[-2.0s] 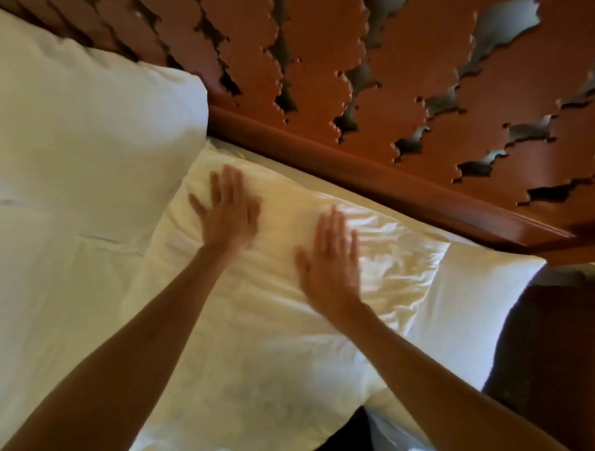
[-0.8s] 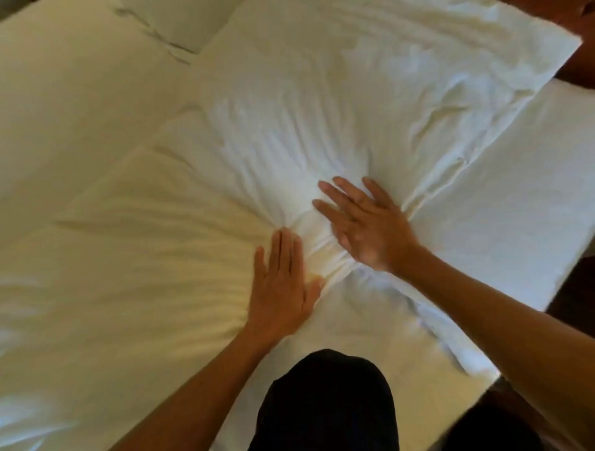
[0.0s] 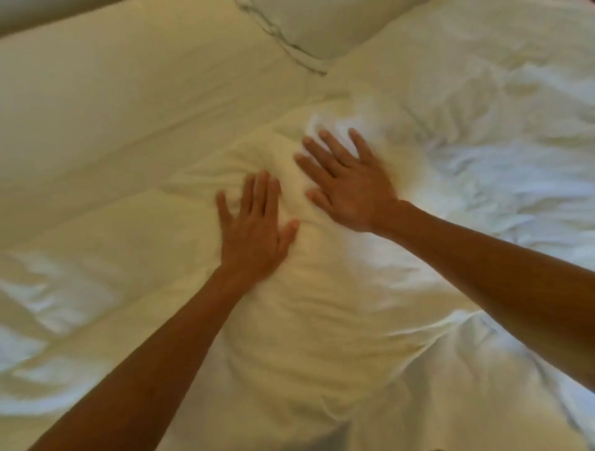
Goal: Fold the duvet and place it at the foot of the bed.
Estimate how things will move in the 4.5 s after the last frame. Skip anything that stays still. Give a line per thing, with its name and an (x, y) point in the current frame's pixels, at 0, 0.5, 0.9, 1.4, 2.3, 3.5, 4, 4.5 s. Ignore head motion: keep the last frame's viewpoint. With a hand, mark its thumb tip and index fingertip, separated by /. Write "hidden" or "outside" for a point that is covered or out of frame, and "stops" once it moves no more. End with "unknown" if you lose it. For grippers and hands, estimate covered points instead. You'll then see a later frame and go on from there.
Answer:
white duvet: (279, 288) (279, 288) (279, 288) (279, 288) (449, 161) (259, 314) outside outside
left hand: (288, 224)/(265, 190) (282, 195)/(259, 172) (390, 100)/(378, 69) (516, 15)/outside outside unknown
right hand: (318, 187)/(313, 154) (336, 140)/(340, 113) (437, 100)/(456, 73) outside outside unknown

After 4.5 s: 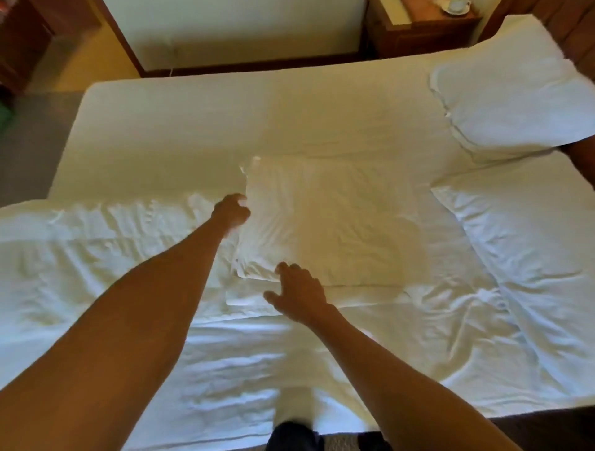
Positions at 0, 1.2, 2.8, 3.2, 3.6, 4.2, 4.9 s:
white duvet: (265, 242) (289, 234) (271, 241) (277, 243) stops
left hand: (245, 213)/(245, 198) (280, 289)/(279, 293) (266, 287)/(260, 283) (270, 303)/(267, 297) (256, 298)/(260, 287) (234, 299)/(238, 295) (258, 289)/(263, 286)
right hand: (266, 292)/(280, 272) (433, 273)/(437, 270) (402, 275)/(400, 268) (404, 283)/(399, 290) (403, 273)/(403, 264) (374, 287)/(372, 282) (403, 283)/(396, 285)

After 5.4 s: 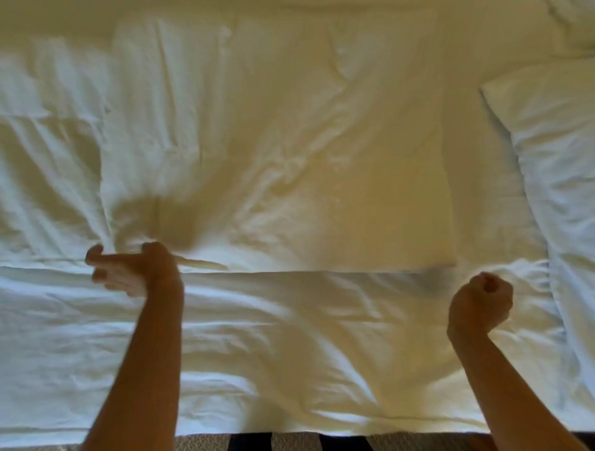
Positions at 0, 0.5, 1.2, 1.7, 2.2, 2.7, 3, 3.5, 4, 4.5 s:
white duvet: (223, 153) (223, 153) (223, 153) (223, 153) (223, 153) (335, 158) (339, 177) (142, 160) stops
left hand: (148, 239)/(115, 241) (216, 179)/(193, 147) (195, 75)/(176, 62) (227, 41)/(213, 18) (383, 49)/(359, 49) (438, 38)/(444, 26) (407, 45)/(415, 31) (411, 116)/(422, 96) (341, 171)/(338, 142) (184, 212)/(164, 184)
right hand: (477, 282)/(472, 277) (362, 173)/(380, 145) (361, 75)/(377, 61) (337, 48)/(354, 37) (430, 74)/(432, 74) (451, 108)/(432, 121) (450, 108)/(429, 123) (430, 152)/(434, 154) (423, 221)/(434, 203) (383, 210)/(391, 189)

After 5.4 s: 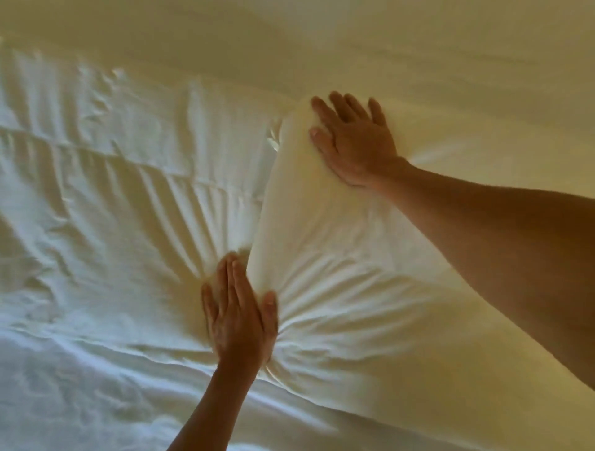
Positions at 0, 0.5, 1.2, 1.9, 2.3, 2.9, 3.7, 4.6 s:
white duvet: (270, 232) (270, 232) (270, 232) (270, 232) (270, 232) (270, 232) (270, 232) outside
left hand: (266, 288)/(234, 264) (259, 281)/(235, 251) outside unknown
right hand: (319, 129)/(320, 100) (310, 113)/(311, 90) outside unknown

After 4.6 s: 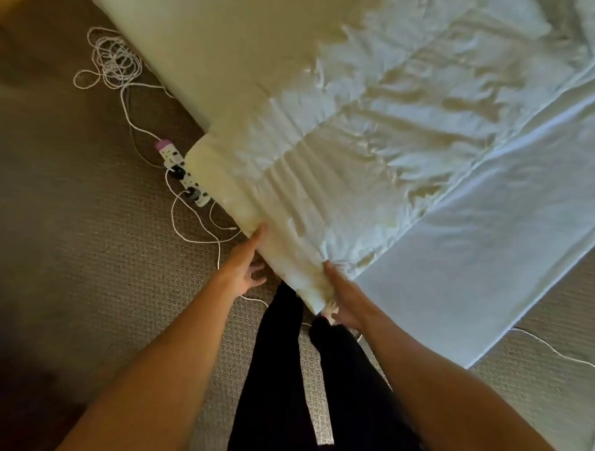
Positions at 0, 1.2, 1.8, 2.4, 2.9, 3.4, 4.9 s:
white duvet: (381, 139) (465, 32) outside outside (517, 6) outside outside
left hand: (268, 225)/(262, 239) outside outside outside outside outside outside
right hand: (322, 264)/(314, 274) (466, 189)/(436, 169) outside (553, 73)/(555, 114) (500, 86)/(495, 113) outside outside

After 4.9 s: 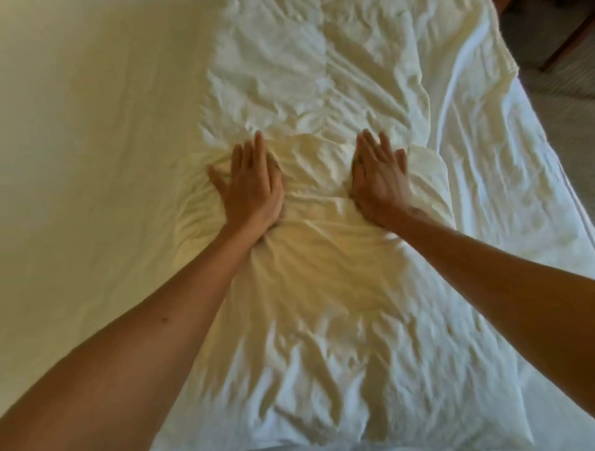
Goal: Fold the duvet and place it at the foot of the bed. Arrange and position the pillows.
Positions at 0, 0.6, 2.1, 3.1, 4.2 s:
left hand: (272, 163)/(259, 136) (244, 195)/(215, 164) outside outside outside
right hand: (357, 156)/(359, 135) (398, 176)/(428, 164) outside unknown

